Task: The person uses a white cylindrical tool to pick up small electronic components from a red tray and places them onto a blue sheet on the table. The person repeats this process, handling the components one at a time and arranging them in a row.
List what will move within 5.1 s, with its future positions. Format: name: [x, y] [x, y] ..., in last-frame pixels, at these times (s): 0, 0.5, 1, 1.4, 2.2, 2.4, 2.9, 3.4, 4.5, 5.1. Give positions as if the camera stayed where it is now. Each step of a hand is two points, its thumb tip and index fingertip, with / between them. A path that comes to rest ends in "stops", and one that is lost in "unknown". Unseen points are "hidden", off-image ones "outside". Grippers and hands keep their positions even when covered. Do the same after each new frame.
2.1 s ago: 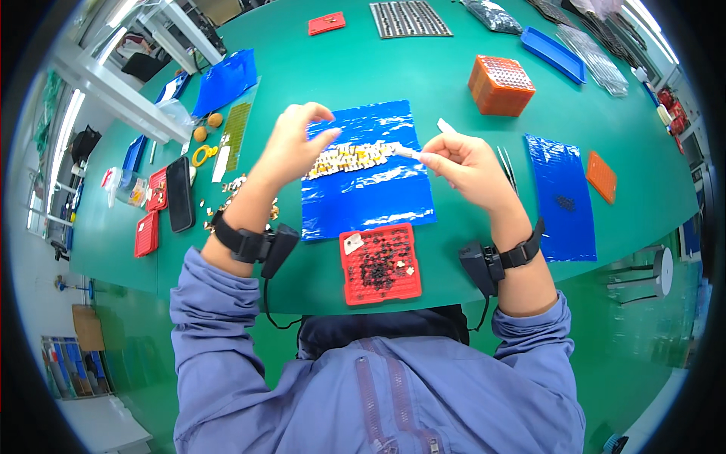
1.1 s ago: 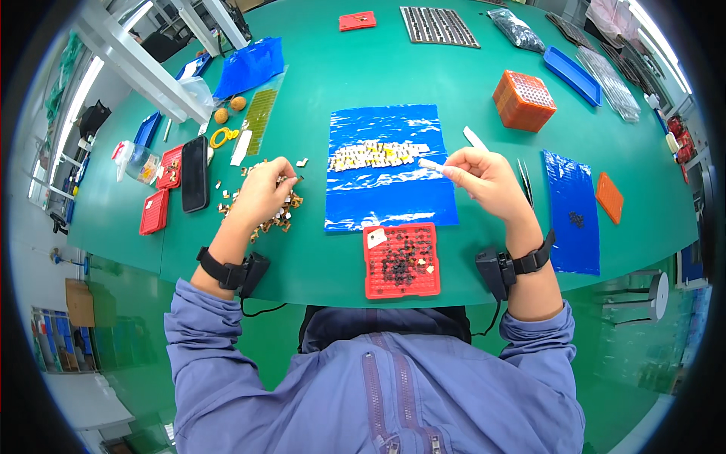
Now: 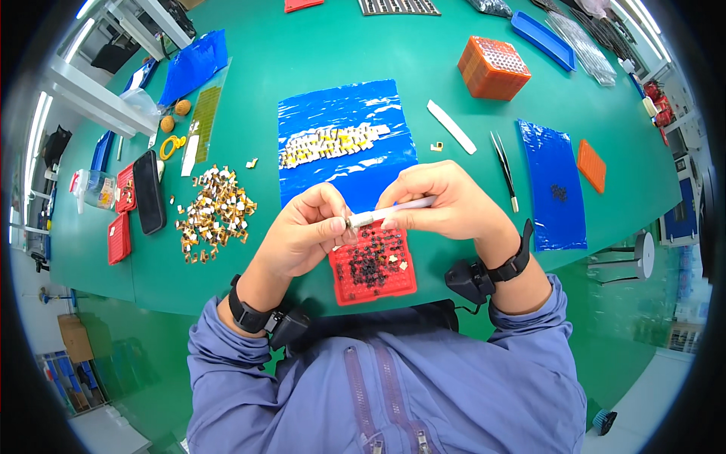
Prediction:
white cylindrical tool: [386, 212] [384, 226] [384, 228] [389, 224] [399, 228] [405, 217] [401, 176] [410, 131] [406, 148] [398, 156]
small gold and white electronic component: [348, 224] [348, 232] [348, 236] [349, 235] [360, 243] [360, 252] [371, 249] hidden hidden hidden
left hand: [337, 219]/[332, 215] [340, 228]/[334, 224] [340, 233]/[338, 226] [338, 233]/[334, 226] [349, 239]/[346, 234] [355, 254]/[349, 244] [362, 250]/[357, 242] [369, 139]/[362, 131] [236, 193]/[231, 184] [247, 185]/[238, 184]
right hand: [389, 220]/[385, 211] [391, 229]/[392, 224] [395, 229]/[395, 225] [394, 234]/[394, 221] [407, 239]/[408, 221] [411, 227]/[414, 211] [412, 182]/[415, 176] [421, 138]/[424, 137] [417, 152]/[421, 154] [409, 161]/[414, 161]

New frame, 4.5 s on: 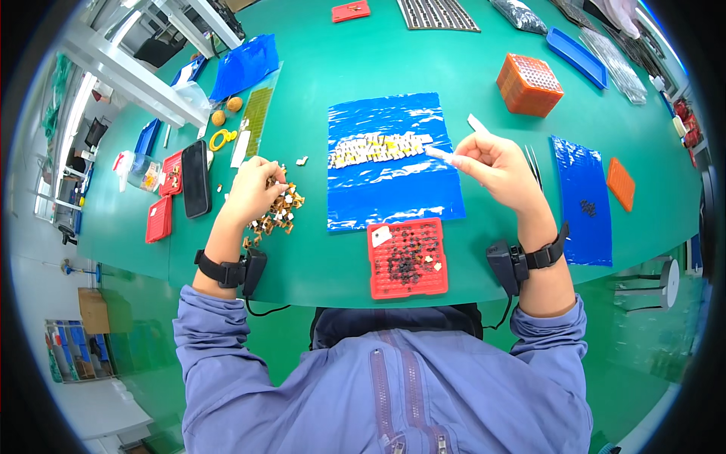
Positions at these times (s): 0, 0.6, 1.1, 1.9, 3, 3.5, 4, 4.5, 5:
white cylindrical tool: [446, 157] [438, 163] [430, 180] [420, 213] [424, 222] [427, 225] [427, 232] [436, 222] [454, 138]
small gold and white electronic component: hidden hidden hidden [390, 217] [388, 227] [391, 232] [394, 239] [398, 247] hidden
left hand: [282, 188]/[278, 179] [296, 180]/[287, 178] [343, 196]/[346, 187] [381, 213]/[379, 206] [381, 216]/[377, 216] [383, 227]/[379, 223] [387, 233]/[383, 228] [393, 239]/[389, 234] [405, 172]/[401, 170]
right hand: [455, 161]/[459, 163] [448, 169]/[453, 169] [439, 186]/[443, 183] [427, 216]/[429, 214] [428, 226]/[430, 221] [435, 224]/[432, 219] [436, 230]/[435, 227] [444, 227]/[445, 217] [465, 144]/[461, 147]

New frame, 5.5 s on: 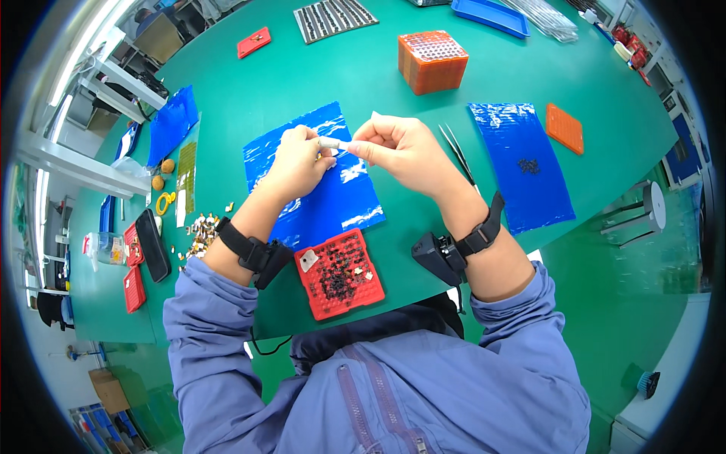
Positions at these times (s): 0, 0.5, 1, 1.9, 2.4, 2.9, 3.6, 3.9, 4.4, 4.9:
white cylindrical tool: [341, 145] [351, 143] [346, 158] [332, 231] [332, 238] [333, 239] [335, 240] [334, 245] [348, 242] [342, 203]
small gold and white electronic component: hidden hidden hidden [303, 241] [307, 252] [304, 253] [304, 256] [305, 260] [313, 265] [338, 272]
left hand: [330, 162]/[323, 152] [265, 149]/[264, 148] [230, 220]/[224, 215] [294, 241]/[291, 236] [296, 249]/[293, 245] [293, 252]/[293, 246] [295, 254]/[293, 250] [297, 257]/[294, 251] [304, 262]/[301, 256] [329, 278]/[326, 275]
right hand: [352, 150]/[355, 150] [358, 147]/[363, 150] [357, 160]/[362, 164] [338, 226]/[342, 230] [340, 243]/[342, 236] [336, 244]/[339, 237] [342, 235]/[337, 230] [343, 244]/[339, 234] [354, 247]/[354, 235] [353, 205]/[350, 201]

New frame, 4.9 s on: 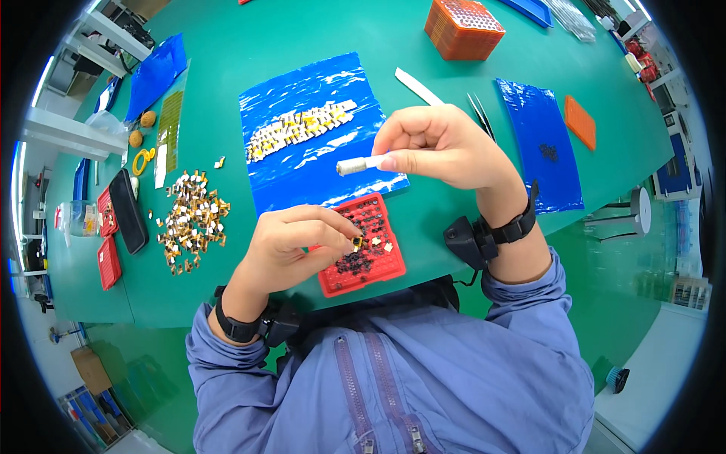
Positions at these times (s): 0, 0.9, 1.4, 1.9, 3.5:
white cylindrical tool: [372, 162] [368, 159] [368, 162] [374, 159] [344, 178]
small gold and white electronic component: [357, 243] [254, 156] [257, 162] [259, 160] hidden
left hand: [345, 250]/[345, 247] [249, 159]/[247, 161] [255, 163]/[249, 164] [203, 166]/[197, 166] [283, 187]/[294, 188]
right hand: [386, 166]/[381, 161] [380, 161]/[378, 159] [378, 163]/[378, 161] [382, 159]/[381, 158] [357, 188]/[357, 179]

